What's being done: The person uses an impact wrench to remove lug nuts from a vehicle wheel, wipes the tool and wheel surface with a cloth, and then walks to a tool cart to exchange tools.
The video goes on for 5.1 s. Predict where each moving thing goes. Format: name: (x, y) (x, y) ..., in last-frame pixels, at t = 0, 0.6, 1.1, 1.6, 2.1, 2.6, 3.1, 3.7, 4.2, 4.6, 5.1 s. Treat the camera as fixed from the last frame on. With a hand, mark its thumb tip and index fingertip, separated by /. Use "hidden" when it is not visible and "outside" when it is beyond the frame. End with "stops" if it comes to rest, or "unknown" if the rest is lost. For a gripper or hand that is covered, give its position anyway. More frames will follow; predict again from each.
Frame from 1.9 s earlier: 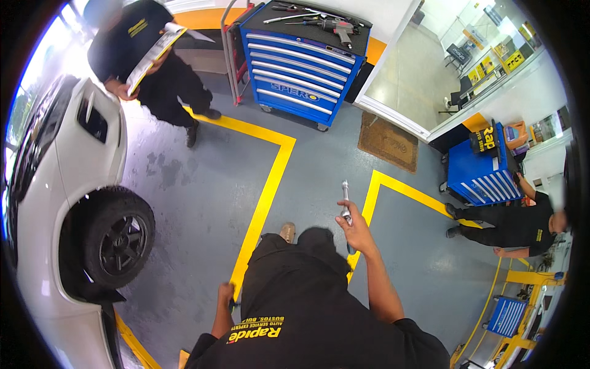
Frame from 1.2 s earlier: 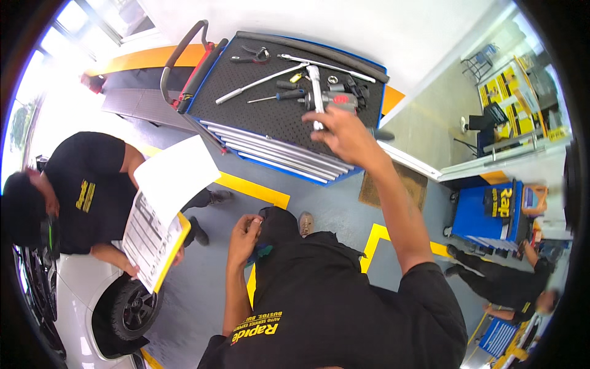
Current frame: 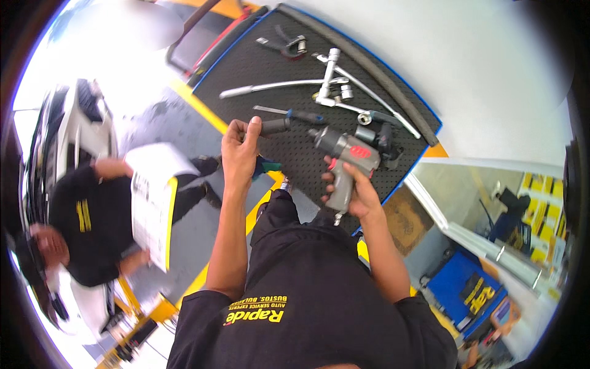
gray and red impact wrench: (349, 159) (258, 307) outside outside outside outside outside outside outside outside outside
black deep impact socket: (273, 126) (206, 330) outside outside outside outside outside outside outside outside outside
blue and green cloth: (265, 166) (227, 332) outside outside outside outside outside outside outside outside outside
left hand: (255, 119)/(253, 136) (197, 326)/(202, 320) outside outside outside outside outside outside outside outside outside
right hand: (340, 167)/(328, 160) (271, 318)/(263, 308) outside outside outside outside outside/(245, 366) outside outside outside outside

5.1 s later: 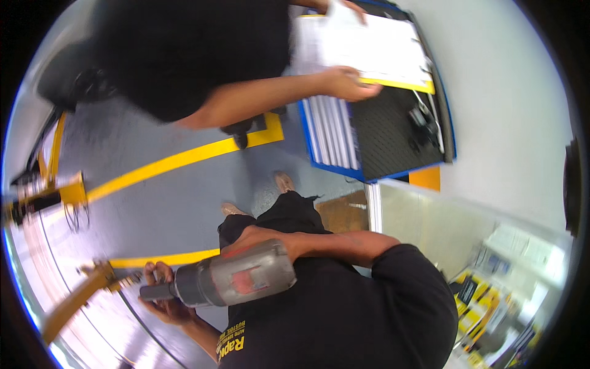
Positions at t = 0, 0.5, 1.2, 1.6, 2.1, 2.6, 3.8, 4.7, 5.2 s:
gray and red impact wrench: (236, 275) (122, 242) (58, 233) (46, 244) (37, 244) (36, 252) (49, 238) (31, 248) (28, 265)
black deep impact socket: (158, 292) (109, 248) (64, 255) (53, 260) (43, 255) (41, 263) (53, 237) (27, 235) hidden
blue and green cloth: (161, 289) (131, 307) (80, 284) (74, 285) (51, 273) (43, 271) (68, 224) (27, 235) hidden
pair of chrome sockets: (157, 276) (123, 306) (79, 286) (75, 288) (51, 274) (44, 273) hidden hidden hidden
blue air hose: (77, 218) (77, 218) (77, 218) (77, 218) (77, 218) (77, 218) (76, 219) (30, 234) (27, 265)
left hand: (135, 295)/(151, 259) (114, 301)/(119, 296) (76, 285)/(78, 283) (74, 288)/(74, 286) (49, 273)/(50, 270) (44, 272)/(44, 271) (70, 221)/(71, 220) (25, 231)/(26, 231) unknown
right hand: (265, 291)/(222, 267) (136, 267)/(133, 260) (62, 246)/(65, 243) (51, 253)/(52, 252) (40, 252)/(41, 251) (38, 258)/(39, 257) (49, 240)/(51, 240) (29, 248)/(30, 247) (26, 261)/(26, 259)

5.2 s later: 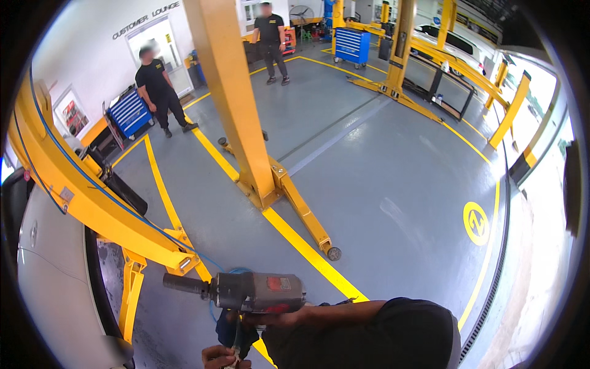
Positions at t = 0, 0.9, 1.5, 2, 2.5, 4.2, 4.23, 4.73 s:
gray and red impact wrench: (259, 292) outside outside hidden hidden outside outside outside
black deep impact socket: (184, 284) outside outside hidden hidden outside outside outside
blue and green cloth: (236, 332) outside outside hidden hidden outside outside outside
blue air hose: (230, 271) (340, 357) (406, 358) outside outside outside outside outside
right hand: (250, 322)/(245, 322) outside outside unknown

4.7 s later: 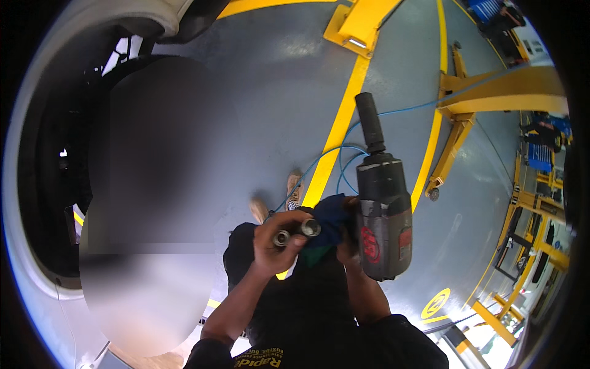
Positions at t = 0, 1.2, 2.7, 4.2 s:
gray and red impact wrench: (383, 218) (305, 118) (318, 130) (265, 109)
black deep impact socket: (370, 122) (297, 97) (310, 105) hidden
blue and green cloth: (327, 226) (298, 129) (287, 130) (287, 130)
pair of chrome sockets: (296, 232) (267, 118) (291, 128) (291, 128)
blue air hose: (343, 161) (319, 138) (311, 143) (260, 148)
left hand: (304, 236)/(300, 214) (271, 118)/(267, 116) (287, 117)/(287, 120) (250, 132)/(258, 135)
right hand: (328, 225)/(336, 200) (296, 125)/(300, 119) (307, 133)/(311, 126) (253, 112)/(250, 105)

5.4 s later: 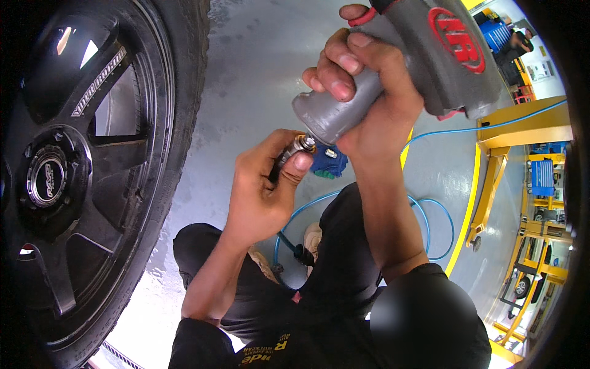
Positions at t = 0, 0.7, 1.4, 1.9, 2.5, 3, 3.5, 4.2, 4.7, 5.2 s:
gray and red impact wrench: (424, 60) (268, 145) (248, 154) (252, 155) (235, 155) (235, 160) (231, 189) (170, 194) (162, 187) (146, 184)
black deep impact socket: hidden (223, 91) (226, 109) hidden hidden hidden (134, 131) (95, 162) (88, 166) (80, 162)
blue air hose: (318, 200) (297, 231) (291, 232) (294, 232) (279, 240) (270, 248) (256, 274) (250, 283) (244, 279) (231, 279)
left hand: (311, 152)/(306, 149) (202, 90)/(260, 83) (214, 117)/(250, 112) (212, 124)/(244, 116) (208, 127)/(234, 119) (198, 131)/(227, 115) (121, 165)/(148, 134) (94, 178)/(108, 160) (92, 178)/(104, 161) (84, 173)/(92, 151)
right hand: (363, 46)/(343, 19) (266, 178)/(270, 147) (256, 185)/(263, 153) (256, 198)/(259, 159) (237, 189)/(250, 156) (238, 194)/(242, 167) (239, 213)/(234, 187) (186, 213)/(169, 193) (174, 215)/(167, 207) (159, 211)/(147, 202)

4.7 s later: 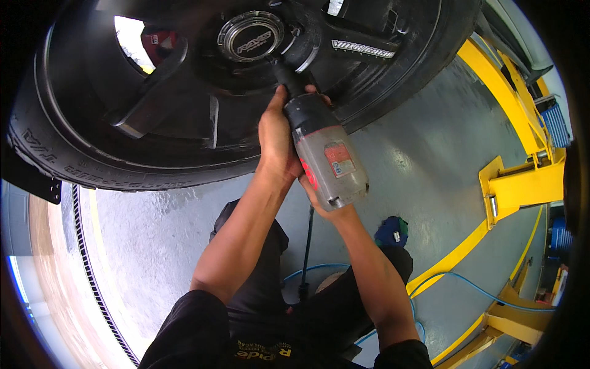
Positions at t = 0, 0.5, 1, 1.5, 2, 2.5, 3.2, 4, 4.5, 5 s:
gray and red impact wrench: (325, 153) (317, 139) (317, 146) (304, 120) (260, 107) (252, 104) (352, 137) (353, 113) (349, 110) (368, 100)
black deep impact socket: (287, 76) (283, 65) (283, 68) hidden hidden hidden (287, 14) (305, 35) (303, 35) (286, 11)
blue air hose: (315, 267) (311, 258) (310, 261) (304, 262) (316, 281) (311, 271) (309, 273) (326, 257) (323, 257) (313, 252)
left hand: (283, 87)/(313, 91) (279, 76)/(308, 73) (283, 79)/(309, 82) (222, 38)/(263, 17) (214, 30)/(246, 14) (209, 33)/(234, 17) (278, 35)/(325, 26) (307, 38)/(339, 48) (302, 43)/(332, 41) (288, 19)/(330, 15)
right hand: (301, 176)/(302, 167) (293, 162)/(294, 148) (299, 169)/(307, 144) (304, 161)/(294, 131) (253, 154)/(276, 85) (247, 150)/(273, 80) (305, 163)/(337, 116) (323, 137)/(325, 132) (319, 137)/(327, 117) (320, 123)/(323, 123)

